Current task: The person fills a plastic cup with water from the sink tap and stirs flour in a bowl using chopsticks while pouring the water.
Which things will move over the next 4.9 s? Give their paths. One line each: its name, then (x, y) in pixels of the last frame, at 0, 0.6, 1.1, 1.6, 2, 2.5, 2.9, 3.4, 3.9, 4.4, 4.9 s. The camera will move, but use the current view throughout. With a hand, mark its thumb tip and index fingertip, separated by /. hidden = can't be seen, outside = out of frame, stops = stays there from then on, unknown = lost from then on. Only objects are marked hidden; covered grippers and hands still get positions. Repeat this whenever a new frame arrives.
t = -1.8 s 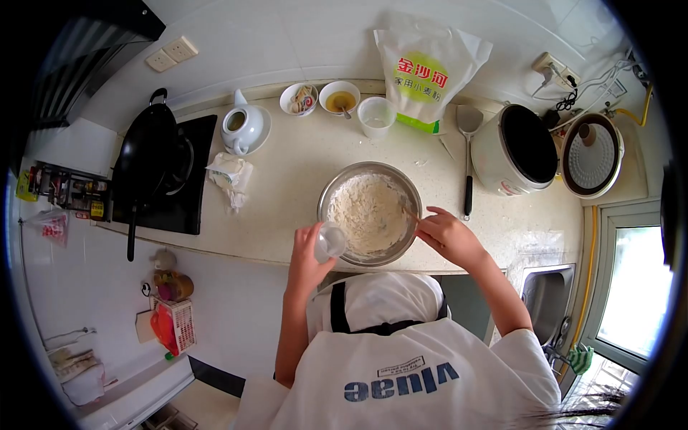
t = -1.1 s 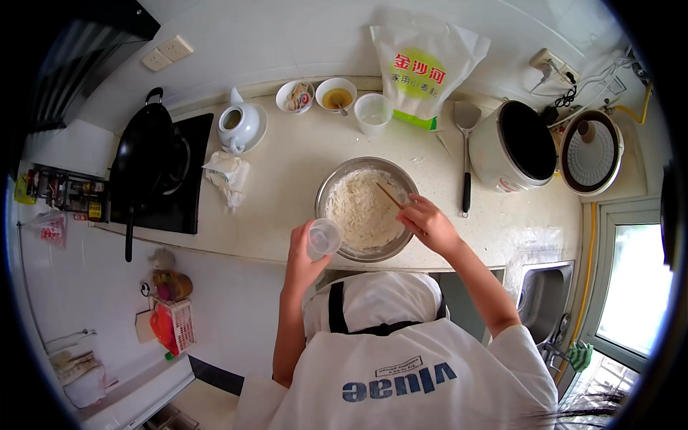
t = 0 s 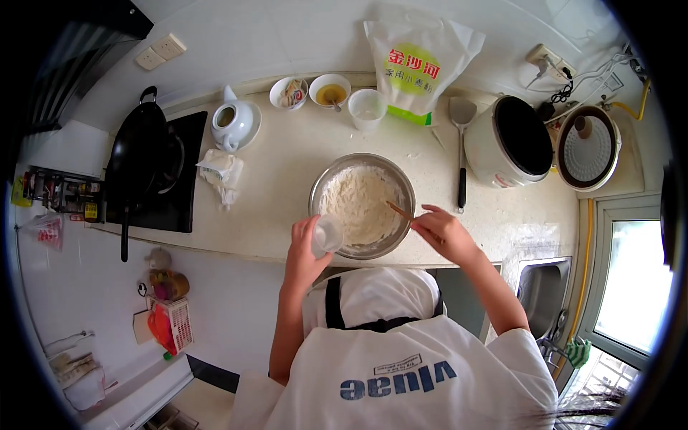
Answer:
small clear plastic cup: (327, 234) (322, 235) (313, 228) (316, 230) (317, 229) (311, 231) (313, 237) (315, 238) (310, 235) (311, 235) (315, 234)
pair of wooden chopsticks: (410, 218) (402, 206) (381, 240) (383, 233) (387, 199) (382, 206) (380, 245) (379, 210) (380, 243) (380, 231) (404, 201)
left hand: (328, 250)/(319, 215) (331, 250)/(313, 217) (327, 242)/(303, 215) (328, 244)/(304, 216) (321, 243)/(306, 210) (322, 245)/(301, 217) (325, 253)/(307, 224) (319, 254)/(305, 220) (322, 249)/(301, 222) (322, 250)/(306, 220) (326, 250)/(311, 220)
right hand: (413, 231)/(415, 230) (408, 224)/(408, 217) (389, 246)/(387, 241) (390, 237)/(392, 235) (393, 216)/(393, 210) (389, 217)/(391, 212) (385, 251)/(385, 246) (384, 220)/(386, 215) (380, 249)/(383, 243) (386, 235)/(388, 231) (408, 218)/(408, 211)

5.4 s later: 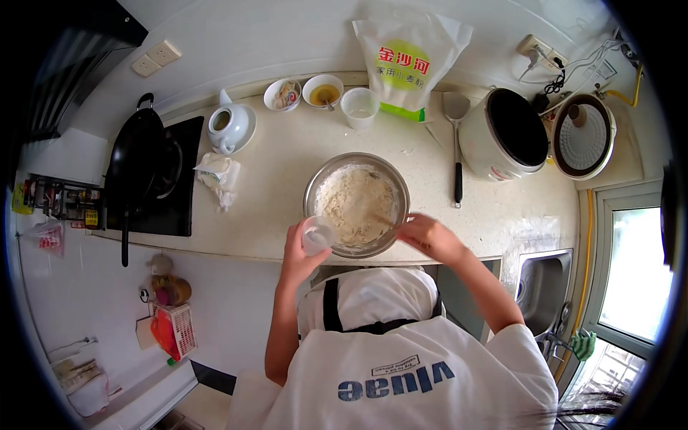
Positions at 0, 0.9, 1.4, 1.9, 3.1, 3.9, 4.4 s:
small clear plastic cup: (318, 234) (311, 234) (313, 234) (315, 235) (320, 237) (306, 236) (301, 224)
pair of wooden chopsticks: (397, 228) (385, 190) (367, 230) (380, 251) (371, 232) (363, 243) (374, 235)
left hand: (325, 249)/(310, 218) (322, 248)/(303, 221) (323, 248)/(307, 222) (323, 250)/(309, 223) (327, 255)/(314, 226) (316, 249)/(295, 221) (310, 236)/(296, 215)
right hand: (400, 239)/(401, 234) (388, 198)/(389, 195) (374, 240)/(374, 234) (378, 257)/(380, 249) (376, 232)/(378, 233) (373, 251)/(371, 245) (377, 239)/(381, 237)

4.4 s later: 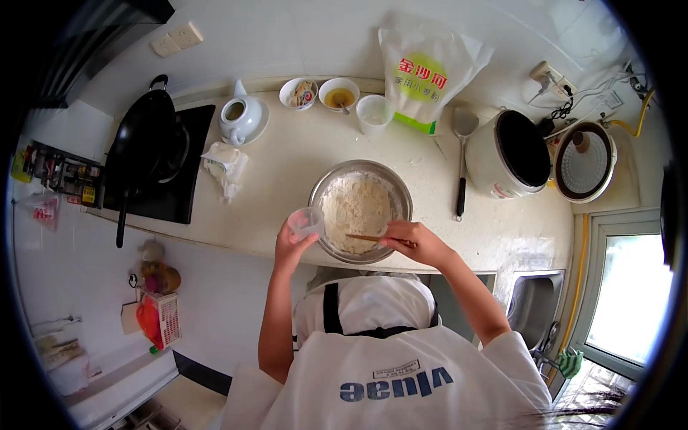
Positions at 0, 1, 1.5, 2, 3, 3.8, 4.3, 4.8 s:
small clear plastic cup: (306, 223) (320, 199) (321, 188) (314, 183) (305, 208) stops
pair of wooden chopsticks: (381, 239) (373, 244) (383, 204) (382, 201) (360, 230) (363, 224) (388, 206) (375, 198)
left hand: (315, 235)/(302, 212) (325, 215)/(307, 183) (325, 203)/(310, 171) (323, 197)/(302, 169) (315, 221)/(295, 196) stops
right hand: (384, 243)/(387, 242) (375, 249)/(376, 247) (387, 213)/(387, 210) (386, 212)/(384, 207) (368, 239)/(368, 234) (371, 228)/(370, 227) (393, 211)/(392, 212) (377, 209)/(378, 205)

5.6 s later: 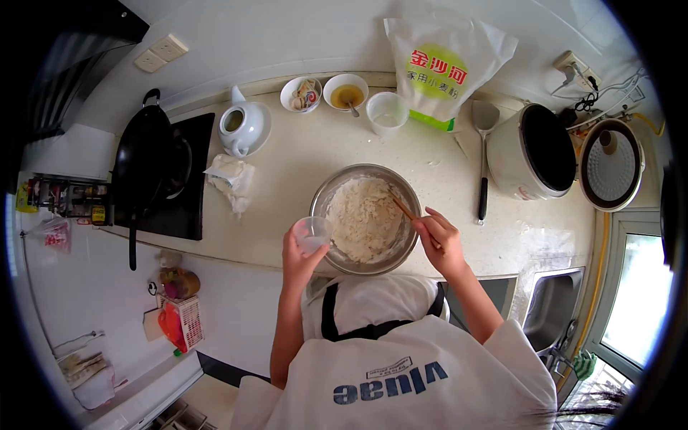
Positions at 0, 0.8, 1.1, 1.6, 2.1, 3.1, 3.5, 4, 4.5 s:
pair of wooden chopsticks: (413, 218) (387, 251) (388, 206) (372, 254) (406, 247) (401, 222) (418, 246) (421, 239) (421, 238)
right hand: (413, 228)/(413, 225) (392, 254)/(392, 253) (395, 220)/(394, 215) (374, 268)/(374, 259) (401, 255)/(405, 252) (406, 228)/(412, 231) (416, 237)/(420, 247) (416, 243)/(419, 244) (420, 244)/(422, 246)

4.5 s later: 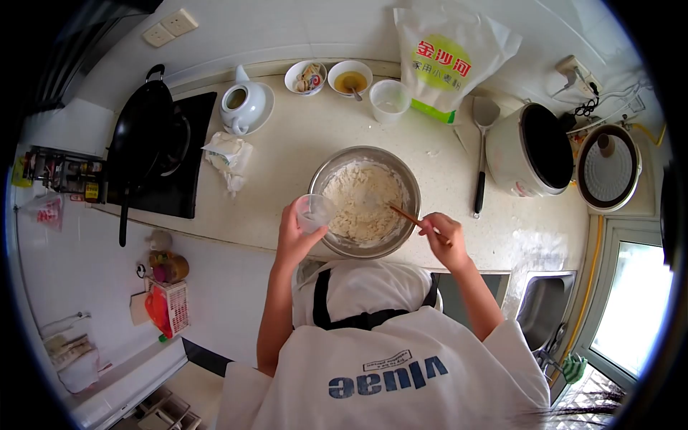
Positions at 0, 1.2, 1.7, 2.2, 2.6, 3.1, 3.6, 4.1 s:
pair of wooden chopsticks: (418, 223) (414, 228) (419, 208) (412, 222) (375, 221) (404, 196) (406, 227) (433, 186)
steel mixing bowl of flour: (363, 202) (363, 202) (363, 202) (363, 202) (363, 202) (363, 202) (363, 202) (368, 179)
right hand: (417, 228)/(419, 230) (423, 226)/(418, 223) (420, 207)/(417, 206) (410, 226)/(409, 223) (383, 226)/(379, 223) (405, 206)/(404, 202) (405, 225)/(403, 228) (433, 182)/(434, 187)

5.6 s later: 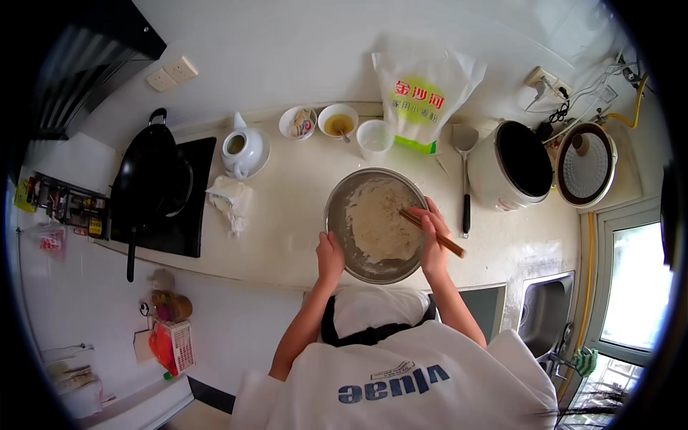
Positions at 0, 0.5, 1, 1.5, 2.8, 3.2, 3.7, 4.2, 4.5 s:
pair of wooden chopsticks: (431, 232) (427, 248) (432, 244) (431, 245) (436, 255) (440, 250) (443, 255) (443, 245) (442, 238)
steel mixing bowl of flour: (378, 226) (376, 237) (376, 236) (373, 233) (369, 242) (372, 239) stops
left hand: (330, 231)/(330, 240) (330, 242)/(329, 252) (328, 239)/(326, 252) (321, 239)/(321, 250) (318, 253)/(318, 261) (319, 251)/(319, 262) (319, 250)/(319, 260) (320, 246)/(321, 256) (325, 246)/(324, 257)
right hand: (428, 212)/(413, 208) (428, 232)/(417, 226) (435, 235)/(421, 228) (432, 234)/(416, 224) (443, 241)/(422, 248) (446, 236)/(425, 241) (446, 238)/(434, 256) (447, 232)/(428, 235) (444, 227)/(426, 218)

